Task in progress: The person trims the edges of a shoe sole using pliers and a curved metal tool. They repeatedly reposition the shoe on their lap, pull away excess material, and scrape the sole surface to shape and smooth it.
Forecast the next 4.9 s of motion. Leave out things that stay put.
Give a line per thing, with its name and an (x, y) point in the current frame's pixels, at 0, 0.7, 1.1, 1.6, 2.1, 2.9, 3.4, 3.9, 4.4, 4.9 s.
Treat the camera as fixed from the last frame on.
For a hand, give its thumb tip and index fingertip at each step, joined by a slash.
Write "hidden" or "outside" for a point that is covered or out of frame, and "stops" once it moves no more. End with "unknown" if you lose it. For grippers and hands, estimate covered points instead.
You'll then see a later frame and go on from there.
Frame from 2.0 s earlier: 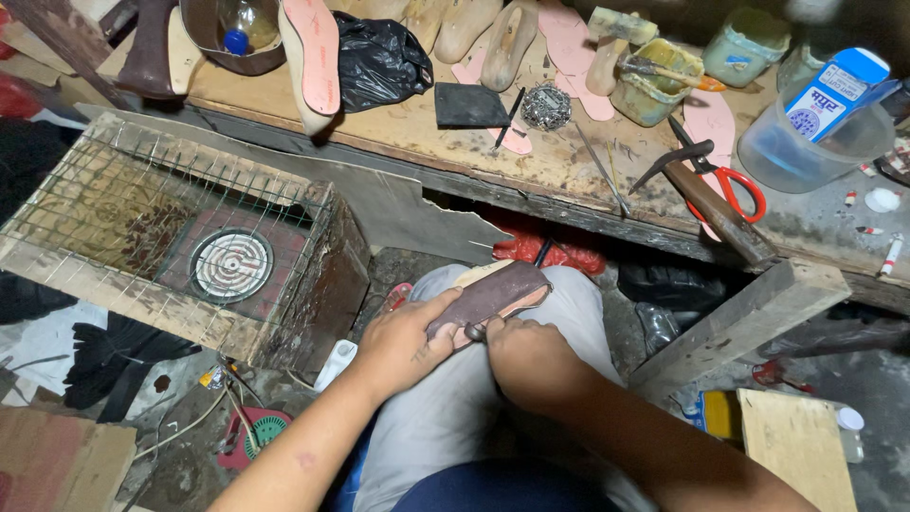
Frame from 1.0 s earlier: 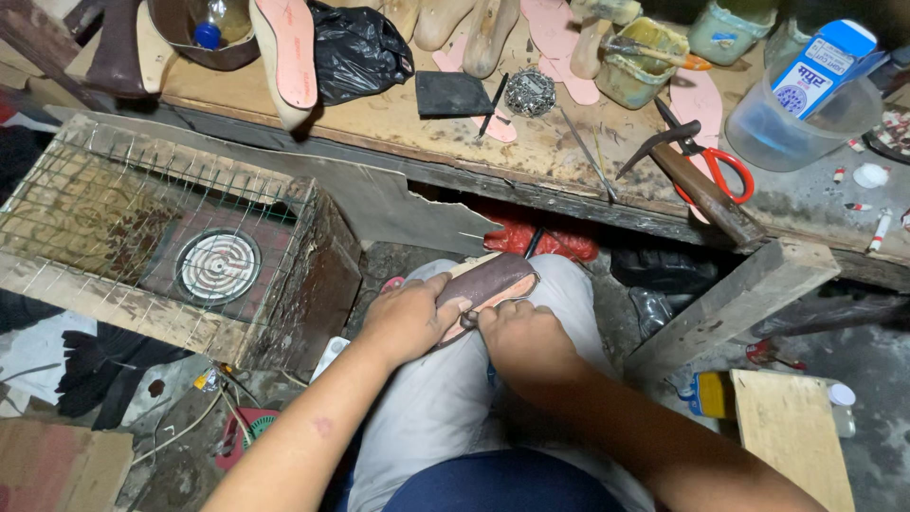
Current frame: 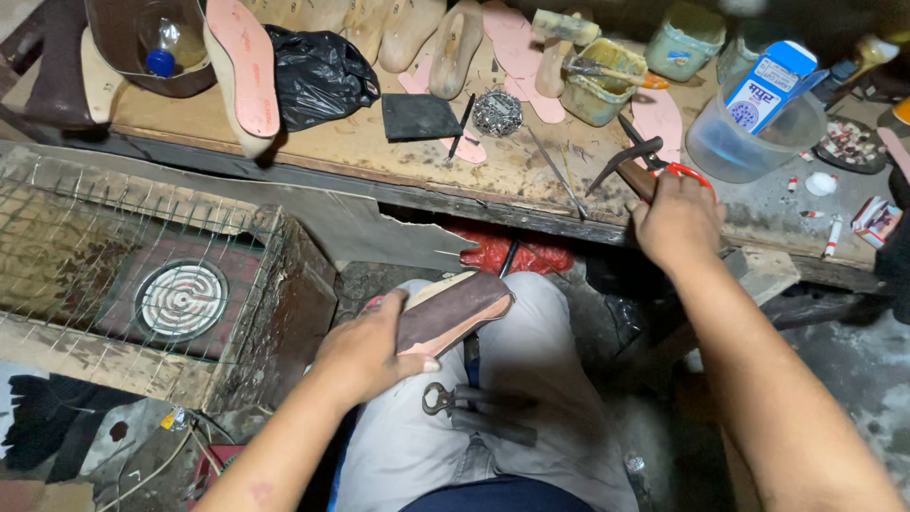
brown leather shoe on a wooden last: (448, 314) (462, 322) (462, 323) (460, 326) (463, 320) (463, 320) (456, 292) (448, 306) (454, 312) (461, 298)
cobbler's hammer with curved metal head and wooden handle: (654, 195) (558, 310) (547, 355) (567, 331) (494, 339) (507, 341) (478, 332) (497, 316) (452, 319) (543, 288)
left hand: (428, 365)/(398, 303) (430, 350)/(441, 326) (430, 344)/(439, 324) (431, 346)/(441, 325) (433, 344)/(439, 323) (427, 344)/(434, 311) (421, 328)/(426, 277) (427, 352)/(415, 305) (422, 351)/(403, 299) (426, 347)/(417, 298)
right hand: (633, 205)/(664, 176) (553, 327)/(553, 299) (537, 361)/(540, 329) (547, 352)/(553, 349) (484, 354)/(509, 338) (505, 357)/(512, 330) (482, 351)/(478, 320) (505, 345)/(489, 297) (477, 345)/(455, 292) (551, 307)/(545, 250)

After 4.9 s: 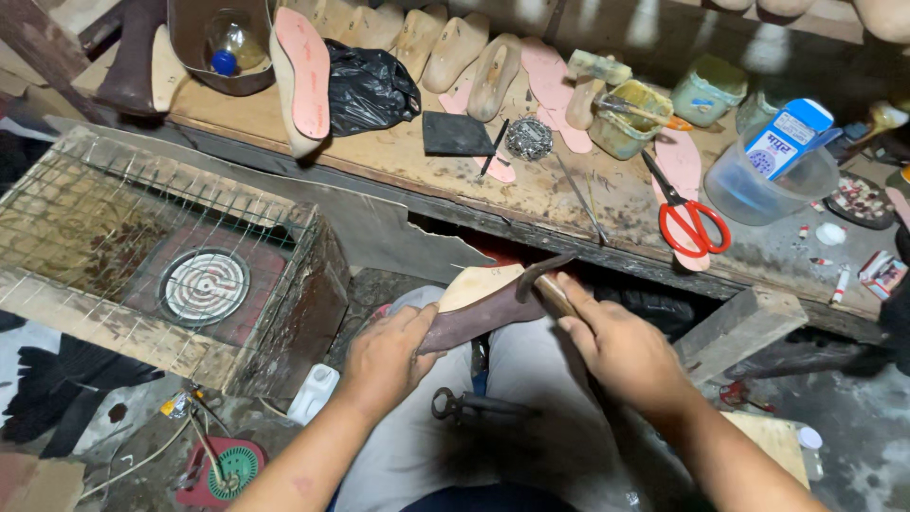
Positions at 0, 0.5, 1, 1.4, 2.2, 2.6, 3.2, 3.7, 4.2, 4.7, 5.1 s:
brown leather shoe on a wooden last: (476, 310) (474, 314) (440, 295) (471, 303) (404, 285) (392, 271) (431, 282) (476, 351) (466, 347) (461, 352) (433, 336)
metal pincer pliers with grey handles: (481, 410) (481, 410) (481, 410) (481, 410) (473, 397) (469, 413) (464, 419) stops
cobbler's hammer with curved metal head and wooden handle: (560, 304) (545, 300) (657, 230) (662, 242) stops
left hand: (437, 354)/(434, 306) (433, 357)/(432, 308) (424, 339)/(423, 312) (445, 347)/(459, 321) (351, 268)/(414, 260) (341, 261)/(401, 249) (352, 275)/(422, 270) (443, 324)/(474, 318) (426, 308)/(461, 307) (417, 303)/(451, 301) (386, 292)/(421, 286)
right hand: (564, 327)/(562, 272) (547, 319)/(550, 271) (657, 251)/(667, 219) (542, 271)/(531, 255) (472, 409)/(464, 400) (475, 419)/(465, 403) (531, 245)/(502, 244) (519, 232)/(481, 251) (495, 255)/(473, 265) (477, 280)/(461, 299) (466, 356)/(457, 299)

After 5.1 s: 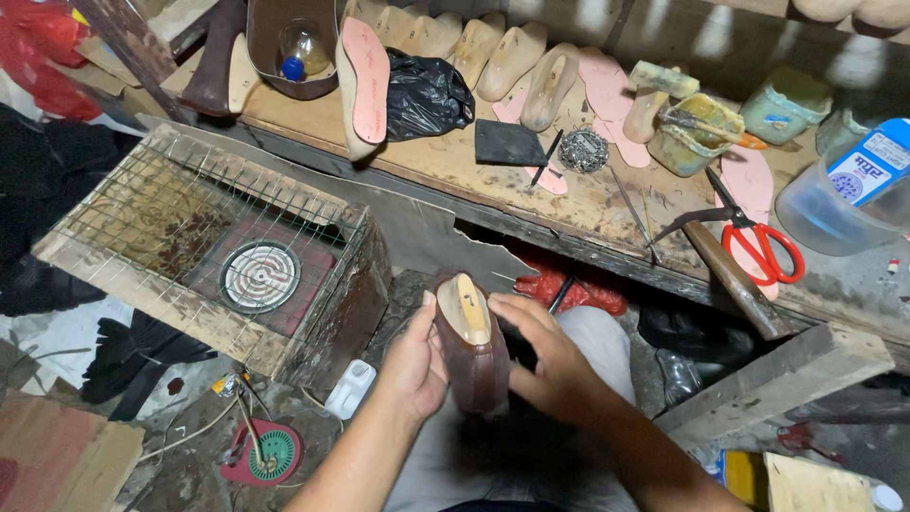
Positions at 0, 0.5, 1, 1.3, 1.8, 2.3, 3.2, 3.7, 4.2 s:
brown leather shoe on a wooden last: (471, 344) (459, 371) (437, 384) (447, 372) (444, 318) (498, 331) (472, 334) (470, 349) (462, 315)
left hand: (427, 296)/(462, 293) (445, 315)/(475, 321) (436, 332)/(458, 346) (434, 321)/(463, 321) (412, 279)/(449, 275) (457, 340)/(462, 371) (451, 261)/(456, 292) (472, 277)/(458, 291) (444, 234)/(462, 246)
right hand: (503, 367)/(498, 310) (493, 391)/(470, 331) (445, 381)/(436, 358) (465, 361)/(445, 328) (475, 382)/(477, 330) (514, 354)/(533, 306) (503, 388)/(516, 335) (510, 381)/(495, 392) (497, 327)/(498, 295)

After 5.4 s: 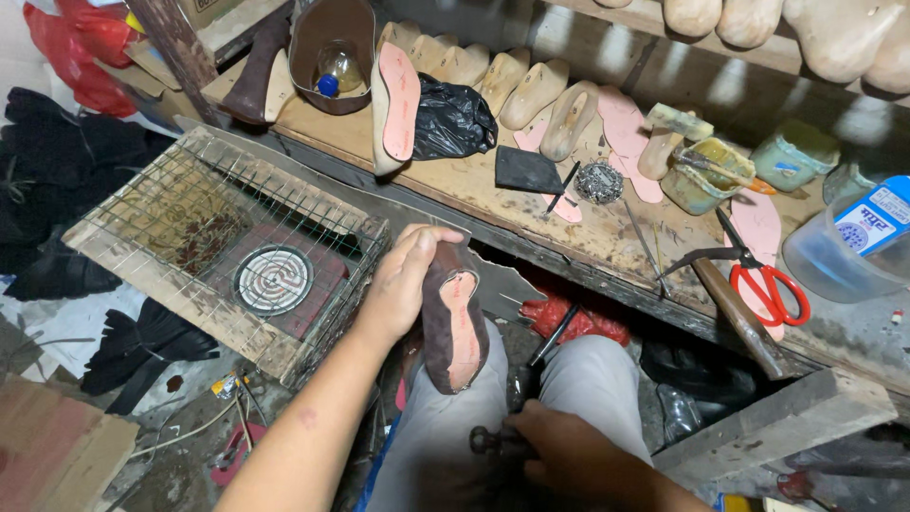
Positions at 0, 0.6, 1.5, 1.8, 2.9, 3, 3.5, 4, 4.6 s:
brown leather shoe on a wooden last: (454, 317) (456, 332) (449, 326) (444, 332) (458, 385) (449, 391) (327, 333) (175, 411) (250, 316)
metal pincer pliers with grey handles: (512, 445) (487, 399) (473, 373) (493, 391) (538, 263) (537, 272) (555, 305) (580, 321) (600, 344)
left hand: (434, 245)/(456, 240) (460, 273)/(470, 283) (443, 262)/(459, 273) (429, 263)/(446, 273) (433, 345)/(464, 347) (421, 351)/(463, 352) (357, 378)/(300, 332) (218, 401)/(153, 422) (263, 319)/(235, 314)
right hand: (526, 471)/(506, 435) (486, 390)/(447, 391) (455, 373)/(451, 381) (489, 406)/(481, 419) (506, 285)/(513, 249) (509, 291)/(523, 262) (542, 316)/(552, 293) (581, 336)/(588, 315) (607, 357)/(620, 335)

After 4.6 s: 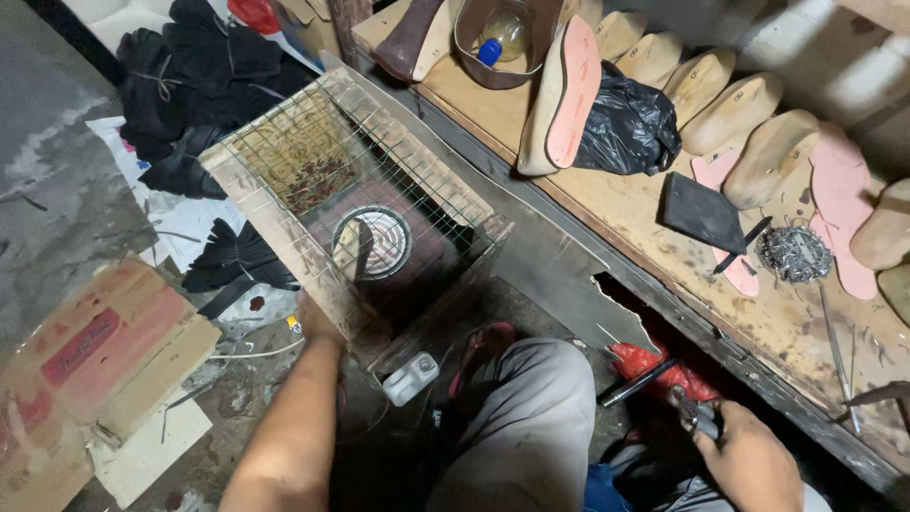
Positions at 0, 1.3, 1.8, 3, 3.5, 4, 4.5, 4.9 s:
brown leather shoe on a wooden last: (341, 270) (344, 268) (282, 358) (577, 390) (619, 425) (589, 412) (563, 382) (562, 388)
metal pincer pliers with grey handles: (698, 420) (692, 415) (703, 411) (628, 477) outside (657, 465) (615, 411) (605, 464)
left hand: (352, 278)/(328, 264) (343, 272)/(320, 264) (298, 345)/(281, 328) (606, 330)/(605, 344) (645, 384)/(627, 386) (607, 352)/(594, 365) (579, 308)/(563, 327) (573, 321)/(562, 338)
right hand: (697, 432)/(721, 414) (688, 430)/(711, 410) (680, 416)/(698, 399) outside/(604, 489) outside/(626, 487) (617, 476)/(635, 444) (582, 416)/(586, 404) (590, 491)/(559, 430)

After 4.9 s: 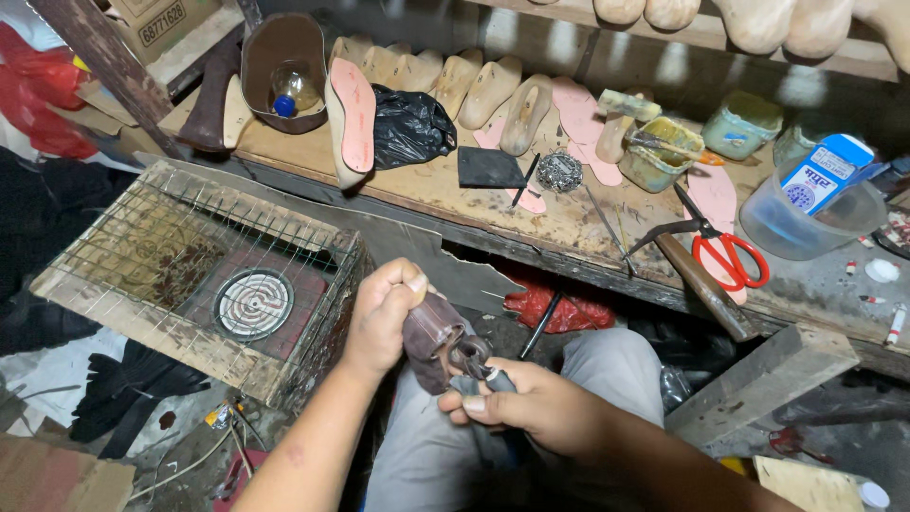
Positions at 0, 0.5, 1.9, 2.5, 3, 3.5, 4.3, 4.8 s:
brown leather shoe on a wooden last: (434, 338) (439, 346) (451, 322) (463, 314) (454, 324) (448, 320) (464, 330) (462, 398)
metal pincer pliers with grey handles: (486, 380) (492, 378) (514, 305) (521, 299) (501, 301) (500, 276) (519, 276) (509, 271)
left hand: (418, 281)/(420, 300) (426, 300)/(422, 312) (455, 241)/(444, 270) (455, 223)/(447, 253) (437, 240)/(433, 267) (428, 238)/(433, 234) (472, 279)/(463, 249) (478, 312)/(474, 290)
right hand: (475, 403)/(449, 375) (463, 392)/(464, 379) (492, 326)/(506, 309) (541, 291)/(540, 272) (501, 312)/(504, 286) (466, 292)/(471, 278) (489, 274)/(508, 257) (490, 293)/(491, 260)

